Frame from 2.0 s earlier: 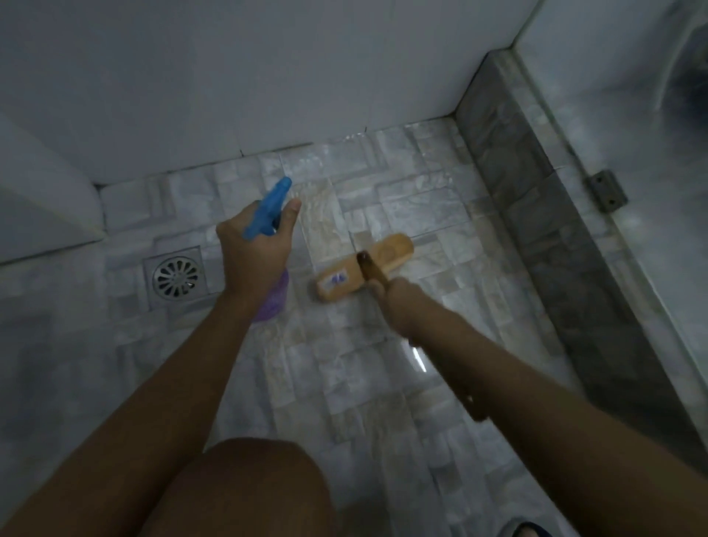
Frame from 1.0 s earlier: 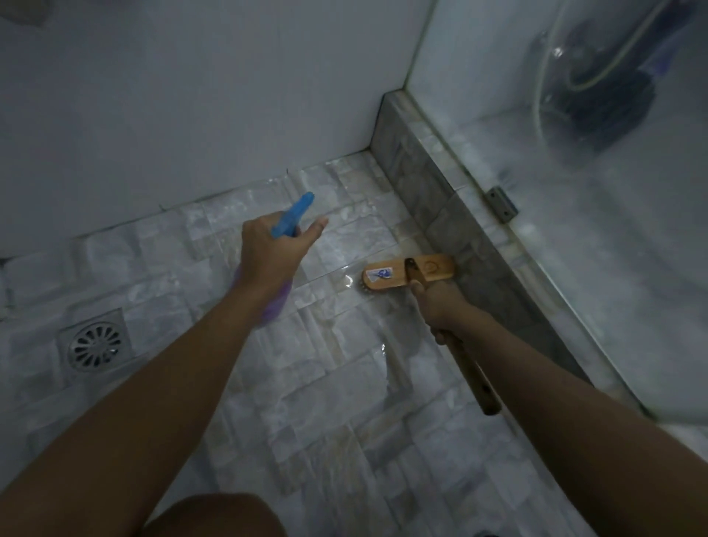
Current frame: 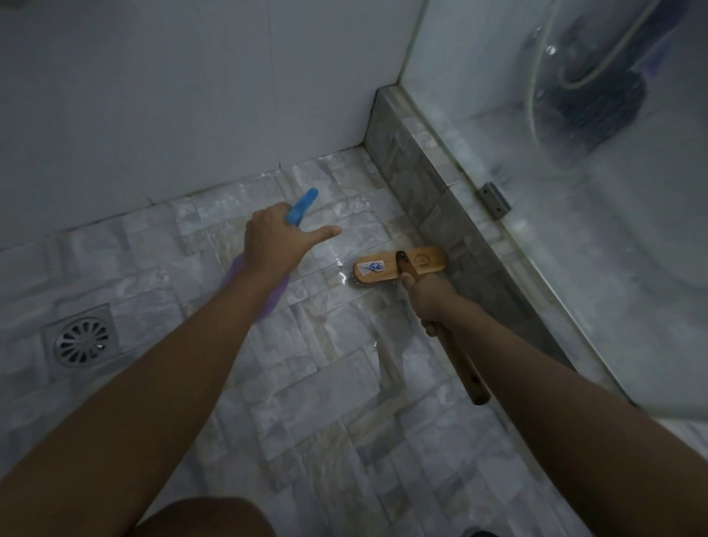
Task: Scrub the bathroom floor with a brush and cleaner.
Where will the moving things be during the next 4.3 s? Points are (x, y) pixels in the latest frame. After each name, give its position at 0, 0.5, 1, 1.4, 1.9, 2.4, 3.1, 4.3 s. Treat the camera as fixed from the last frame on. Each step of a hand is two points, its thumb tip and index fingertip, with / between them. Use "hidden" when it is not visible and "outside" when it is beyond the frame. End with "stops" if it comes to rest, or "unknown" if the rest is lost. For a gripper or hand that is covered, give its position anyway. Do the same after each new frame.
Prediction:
purple spray bottle with blue trigger: (297, 214) (187, 221) (145, 213) (146, 211) (148, 208) (157, 202) (121, 287) (59, 261)
wooden scrub brush with handle: (402, 264) (379, 233) (349, 190) (327, 152) (309, 164) (289, 164) (281, 293) (202, 187)
left hand: (337, 221)/(296, 236) (224, 212)/(208, 230) (180, 195)/(171, 207) (185, 198)/(176, 214) (186, 194)/(178, 211) (200, 193)/(183, 213) (160, 278)/(133, 309) (98, 248)/(80, 272)
right hand: (404, 272)/(416, 304) (385, 241)/(396, 269) (363, 218)/(365, 198) (347, 189)/(345, 157) (325, 183)/(333, 170) (301, 201)/(301, 186) (292, 317)/(300, 327) (217, 211)/(227, 228)

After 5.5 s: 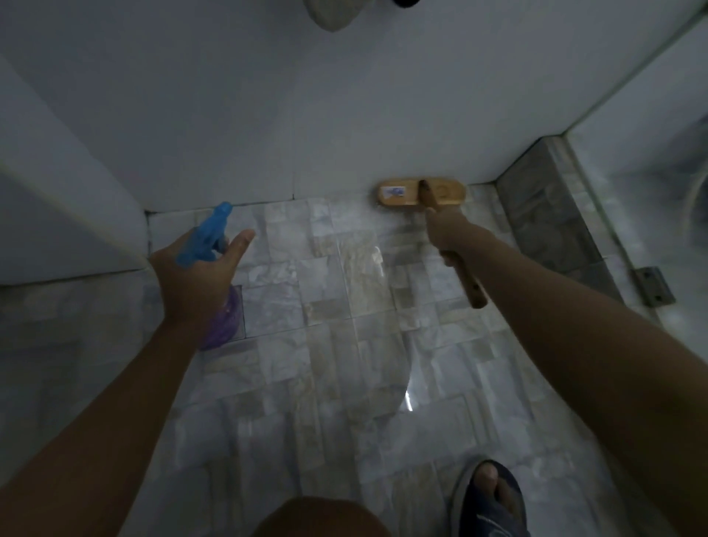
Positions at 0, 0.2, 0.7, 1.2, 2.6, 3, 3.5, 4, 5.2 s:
purple spray bottle with blue trigger: (204, 240) (209, 237) (207, 240) (209, 236) (205, 235) (189, 264) (170, 324) (180, 324) (106, 319)
wooden scrub brush with handle: (424, 193) (410, 196) (431, 192) (462, 187) (431, 193) (324, 271) (349, 325) (335, 320) (303, 287)
left hand: (249, 231)/(227, 248) (251, 229)/(228, 245) (249, 228)/(226, 248) (246, 227)/(228, 227) (246, 225)/(226, 236) (232, 260)/(210, 278) (212, 325)/(183, 342) (209, 315)/(201, 316) (155, 310)/(140, 321)
right hand: (424, 206)/(432, 228) (414, 221)/(414, 233) (441, 213)/(440, 226) (472, 205)/(472, 214) (416, 230)/(433, 231) (327, 283)/(336, 307) (356, 335)/(362, 355) (339, 329)/(349, 355) (304, 290)/(306, 309)

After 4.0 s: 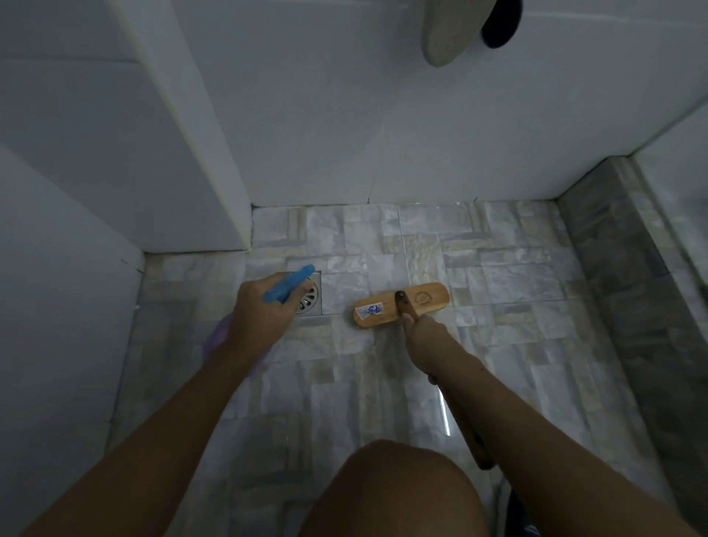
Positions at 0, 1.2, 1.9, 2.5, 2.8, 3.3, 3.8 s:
purple spray bottle with blue trigger: (284, 288) (237, 275) (245, 273) (297, 268) (431, 246) (445, 224) (442, 221)
wooden scrub brush with handle: (403, 304) (376, 274) (330, 224) (511, 294) (514, 304) (514, 299) (542, 259)
left hand: (307, 283)/(299, 285) (270, 273)/(257, 281) (269, 273)/(261, 277) (316, 268)/(315, 269) (461, 258)/(436, 260) (480, 240)/(451, 237) (463, 225)/(449, 222)
right hand: (406, 312)/(412, 336) (378, 276)/(376, 295) (344, 243)/(340, 251) (518, 300)/(526, 335) (519, 311)/(523, 342) (520, 306)/(522, 332) (544, 271)/(556, 263)

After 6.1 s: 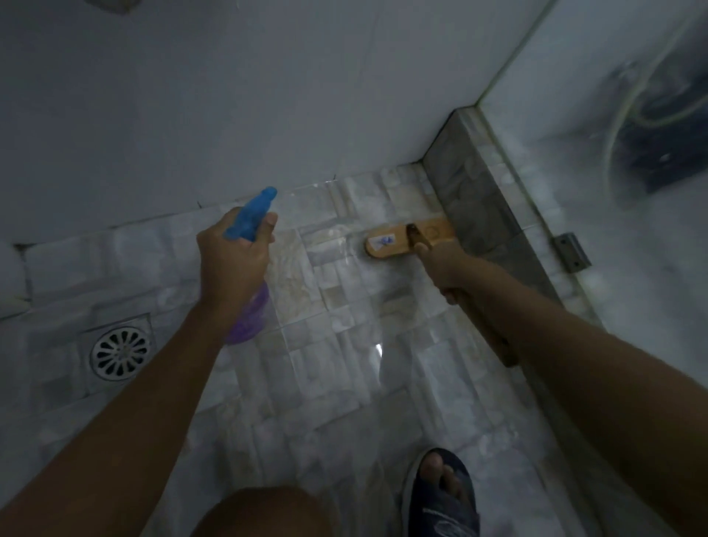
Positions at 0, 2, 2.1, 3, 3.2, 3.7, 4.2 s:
purple spray bottle with blue trigger: (249, 220) (258, 222) (262, 225) (125, 310) outside outside outside
wooden scrub brush with handle: (413, 237) (394, 178) (391, 185) (376, 227) (279, 208) (152, 414) (12, 436)
left hand: (268, 210)/(263, 215) (284, 219)/(270, 228) (287, 222)/(273, 215) (174, 296)/(151, 317) (23, 377)/outside outside outside
right hand: (419, 245)/(428, 259) (399, 200)/(402, 191) (397, 200)/(397, 198) (380, 243)/(384, 242) (287, 232)/(293, 233) (154, 420)/(199, 421) (30, 449)/(73, 441)

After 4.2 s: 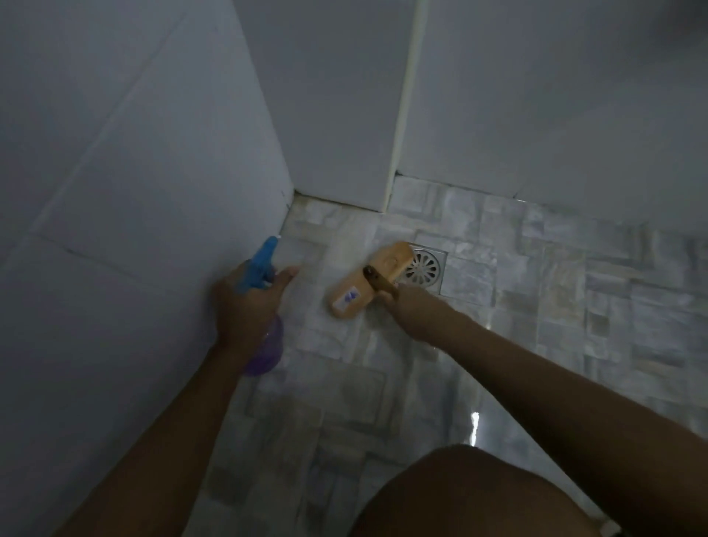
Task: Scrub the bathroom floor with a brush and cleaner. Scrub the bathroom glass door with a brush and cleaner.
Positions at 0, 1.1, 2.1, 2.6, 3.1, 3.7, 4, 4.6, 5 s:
purple spray bottle with blue trigger: (258, 269) (241, 286) (384, 245) (371, 256) (359, 258) (391, 285) (501, 177) hidden hidden
wooden scrub brush with handle: (373, 278) (285, 239) (487, 280) (515, 325) (505, 298) (484, 291) (654, 205) hidden hidden
left hand: (291, 265)/(272, 274) (279, 271)/(261, 288) (421, 249)/(389, 266) (402, 254)/(382, 270) (390, 251)/(373, 270) (426, 272)/(410, 291) (529, 157)/(540, 191) unknown
right hand: (383, 291)/(389, 303) (295, 244)/(312, 253) (498, 288)/(498, 300) (531, 339)/(529, 357) (510, 312)/(507, 339) (490, 308)/(485, 343) (676, 254)/(636, 310) unknown

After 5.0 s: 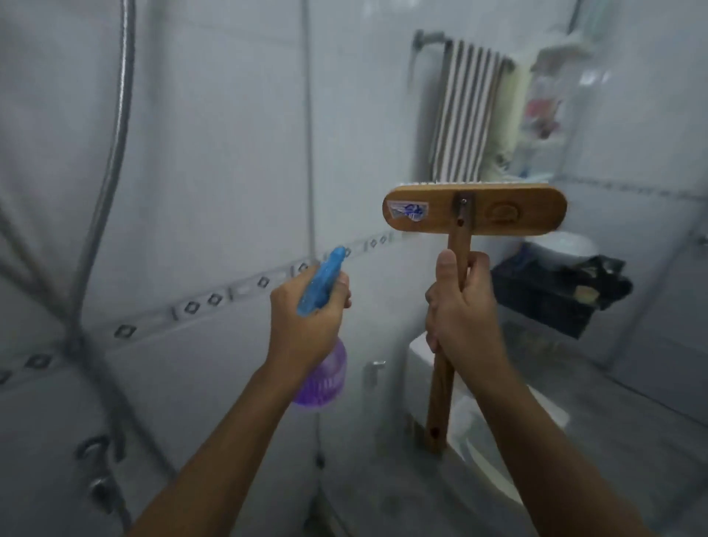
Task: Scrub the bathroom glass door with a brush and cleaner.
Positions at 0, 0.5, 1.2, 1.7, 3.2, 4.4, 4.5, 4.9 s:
purple spray bottle with blue trigger: (319, 288) (486, 261) (482, 240) (467, 245) (471, 262) (431, 202) (419, 192) (381, 173)
wooden scrub brush with handle: (465, 211) outside outside outside outside outside outside outside
left hand: (342, 277)/(347, 290) (555, 143)/(544, 167) (653, 68)/(590, 119) (661, 48)/(584, 114) (563, 103)/(537, 110) (525, 13)/(491, 51) outside/(477, 39) outside/(449, 29)
right hand: (445, 249)/(438, 260) outside outside outside outside/(693, 151) outside outside outside

